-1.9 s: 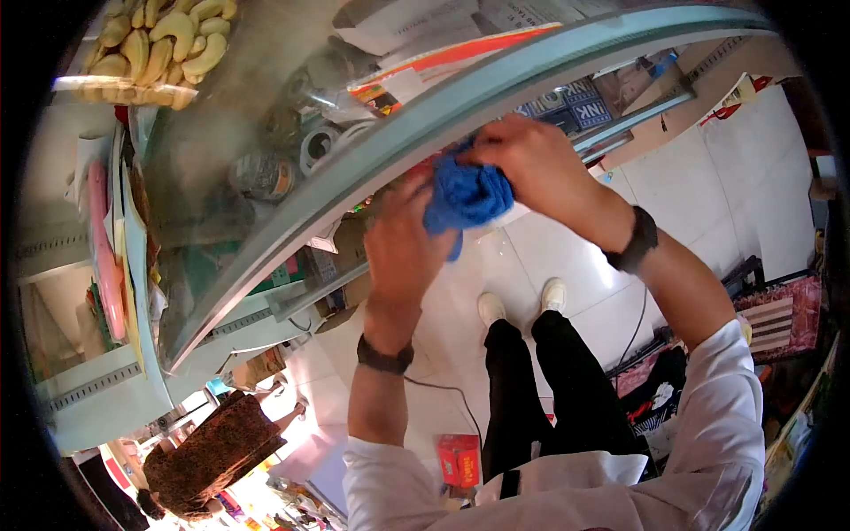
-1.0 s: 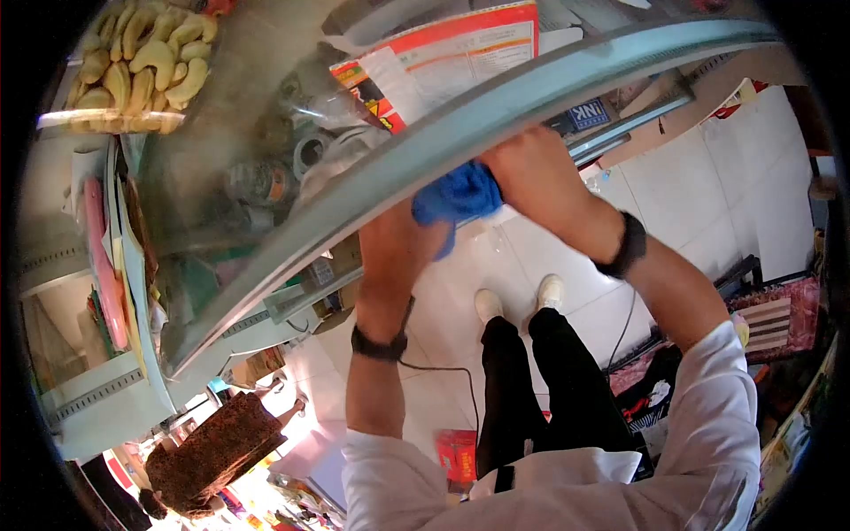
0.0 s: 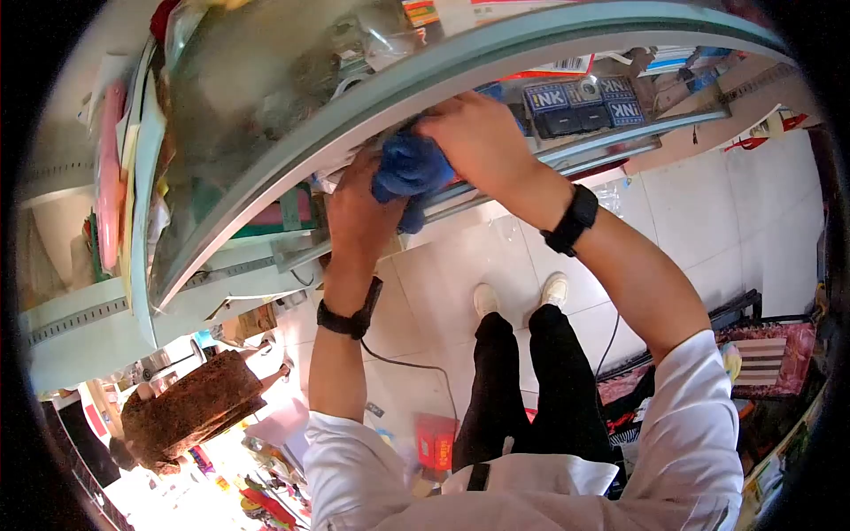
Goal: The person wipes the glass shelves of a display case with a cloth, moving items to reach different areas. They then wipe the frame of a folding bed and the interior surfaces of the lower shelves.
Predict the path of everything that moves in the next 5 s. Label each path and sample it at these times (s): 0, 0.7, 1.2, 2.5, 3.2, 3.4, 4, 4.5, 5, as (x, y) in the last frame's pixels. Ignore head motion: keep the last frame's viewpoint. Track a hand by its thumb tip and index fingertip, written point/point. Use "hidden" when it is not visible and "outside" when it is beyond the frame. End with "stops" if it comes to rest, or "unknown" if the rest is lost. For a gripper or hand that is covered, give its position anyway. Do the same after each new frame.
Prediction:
blue cloth: (412, 167) (366, 198) (434, 298) (447, 166) (427, 165) (457, 140) (451, 128) (432, 169) (453, 190)
left hand: (402, 190)/(386, 157) (356, 219)/(341, 190) (411, 315)/(414, 289) (443, 184)/(427, 160) (436, 174)/(405, 155) (467, 154)/(439, 126) (464, 143)/(441, 122) (428, 191)/(419, 177) (443, 201)/(424, 182)
right hand: (437, 141)/(432, 138) (380, 173)/(376, 168) (456, 298)/(444, 281) (464, 158)/(454, 138) (449, 149)/(446, 139) (479, 142)/(478, 130) (480, 132)/(475, 119) (456, 149)/(450, 133) (475, 172)/(467, 159)

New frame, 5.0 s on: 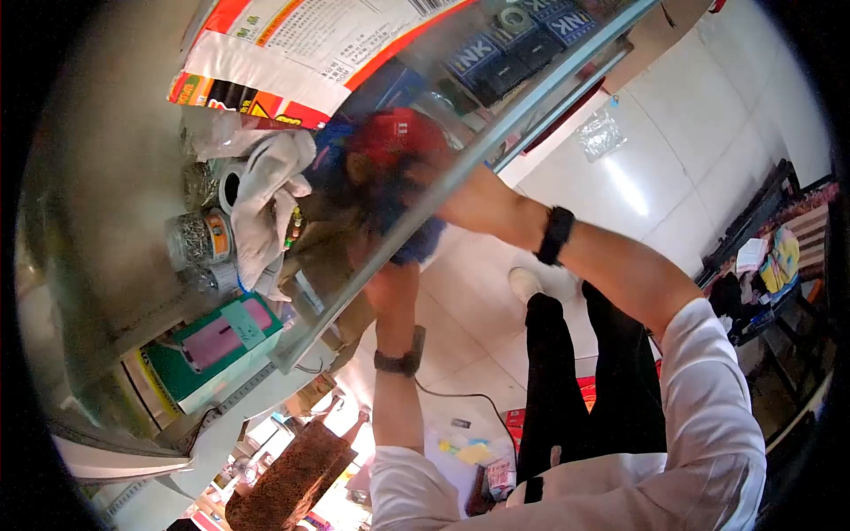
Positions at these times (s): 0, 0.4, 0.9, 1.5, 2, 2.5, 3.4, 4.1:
blue cloth: (405, 223) (388, 189) (411, 216) (509, 280) (448, 230) (445, 225) (446, 240) (446, 233)
left hand: (407, 235)/(376, 223) (395, 208)/(366, 197) (403, 223)/(373, 210) (495, 299)/(494, 280) (441, 243)/(433, 230) (434, 234)/(431, 220) (436, 252)/(432, 238) (444, 248)/(436, 236)
right hand: (414, 196)/(397, 185) (418, 178)/(396, 169) (438, 191)/(408, 177) (526, 278)/(512, 264) (460, 232)/(451, 228) (456, 226)/(441, 219) (457, 236)/(442, 232) (457, 231)/(446, 227)

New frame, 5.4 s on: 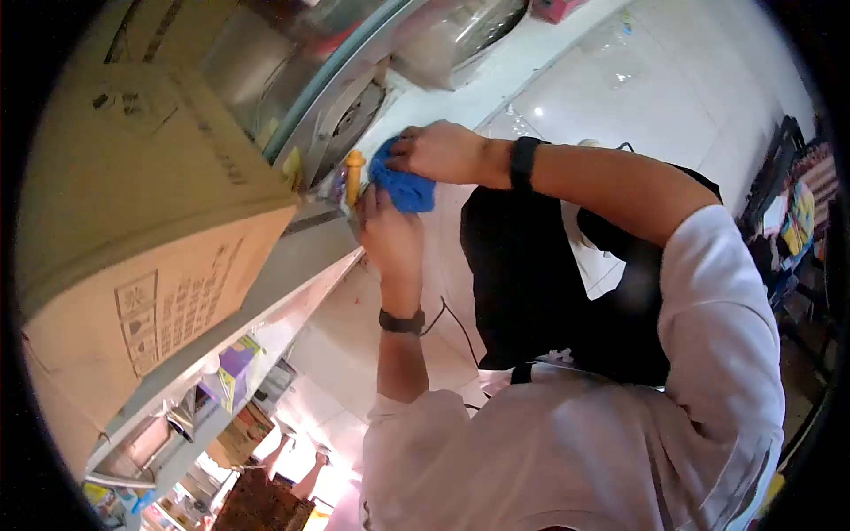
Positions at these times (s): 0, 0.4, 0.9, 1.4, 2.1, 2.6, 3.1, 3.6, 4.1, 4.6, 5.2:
blue cloth: (402, 178) (438, 149) (397, 171) (416, 166) (431, 131) (537, 77) (461, 151) (530, 84) (423, 182) (422, 155) (422, 182)
left hand: (396, 209)/(380, 186) (427, 178)/(416, 156) (395, 197)/(379, 177) (409, 201)/(393, 176) (424, 161)/(414, 141) (526, 107)/(520, 87) (455, 192)/(438, 164) (517, 117)/(510, 96) (424, 220)/(407, 195) (420, 183)/(404, 163) (421, 217)/(402, 192)
right hand: (419, 166)/(399, 162) (469, 143)/(450, 133) (417, 159)/(397, 153) (437, 162)/(419, 153) (460, 129)/(433, 118) (552, 74)/(532, 60) (478, 146)/(454, 138) (541, 81)/(520, 66) (441, 176)/(428, 168) (439, 148)/(424, 142) (434, 178)/(424, 173)

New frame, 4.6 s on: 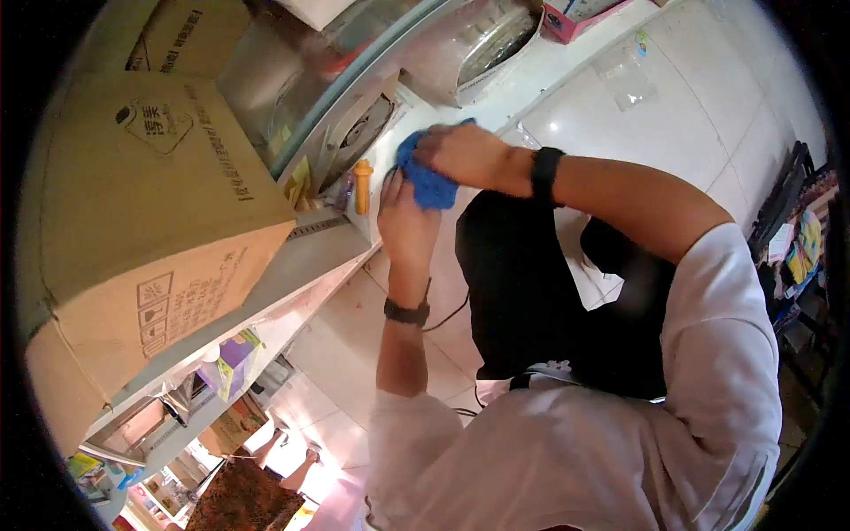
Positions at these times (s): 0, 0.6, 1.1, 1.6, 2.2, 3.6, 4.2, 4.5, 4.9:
blue cloth: (426, 170) (425, 196) (424, 182) (453, 178) (439, 180) (594, 161) (771, 190) (781, 263) (808, 244)
left hand: (423, 197)/(409, 176) (422, 230)/(405, 204) (424, 209)/(410, 186) (447, 208)/(436, 181) (433, 217)/(420, 188) (577, 167)/(580, 153) (772, 185)/(776, 185) (781, 246)/(784, 249) (814, 221)/(813, 232)
right hand: (443, 164)/(429, 158) (436, 193)/(428, 187) (441, 176)/(429, 171) (472, 173)/(448, 160) (447, 175)/(448, 170) (633, 149)/(627, 137) (766, 205)/(770, 190) (780, 273)/(782, 262) (802, 254)/(804, 247)

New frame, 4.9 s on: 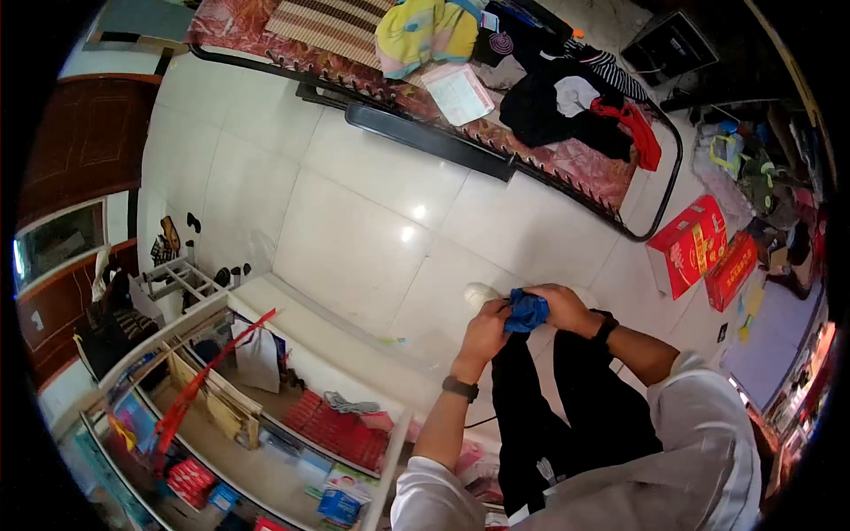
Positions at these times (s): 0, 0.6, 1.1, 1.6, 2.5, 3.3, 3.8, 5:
blue cloth: (526, 311) (456, 207) (380, 123) (399, 135) (397, 137) (452, 156) (410, 130) (389, 134)
left hand: (505, 331)/(511, 309) (429, 213)/(440, 200) (363, 123)/(374, 111) (387, 136)/(400, 119) (384, 136)/(399, 123) (438, 149)/(452, 143) (401, 131)/(411, 117) (378, 136)/(388, 122)
right hand: (538, 311)/(525, 290) (470, 214)/(462, 195) (393, 134)/(385, 112) (409, 139)/(404, 127) (407, 141)/(407, 133) (460, 167)/(460, 150) (423, 139)/(420, 129) (400, 136)/(399, 130)

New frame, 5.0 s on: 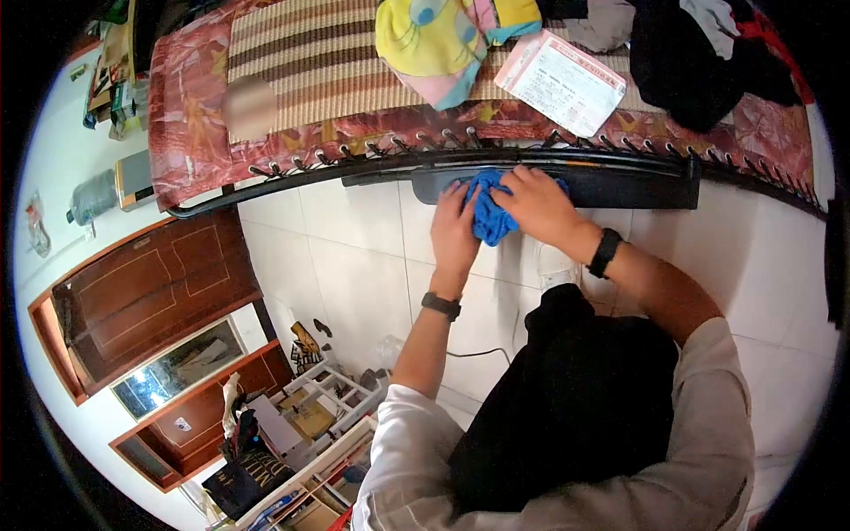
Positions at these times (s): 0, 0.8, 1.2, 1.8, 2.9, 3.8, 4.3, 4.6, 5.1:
blue cloth: (491, 207) (625, 223) (452, 219) (606, 201) (536, 207) (498, 198) (595, 229) (481, 204) (599, 217)
left hand: (476, 215)/(480, 187) (606, 224)/(620, 206) (439, 221)/(442, 202) (582, 192)/(599, 172) (516, 209)/(523, 189) (484, 201)/(484, 187) (577, 226)/(579, 220) (469, 204)/(467, 189) (577, 215)/(581, 207)
right hand: (510, 205)/(504, 195) (643, 235)/(638, 213) (469, 221)/(468, 215) (625, 216)/(623, 194) (557, 206)/(550, 192) (520, 201)/(521, 193) (612, 235)/(606, 221) (499, 201)/(498, 195) (614, 227)/(607, 206)

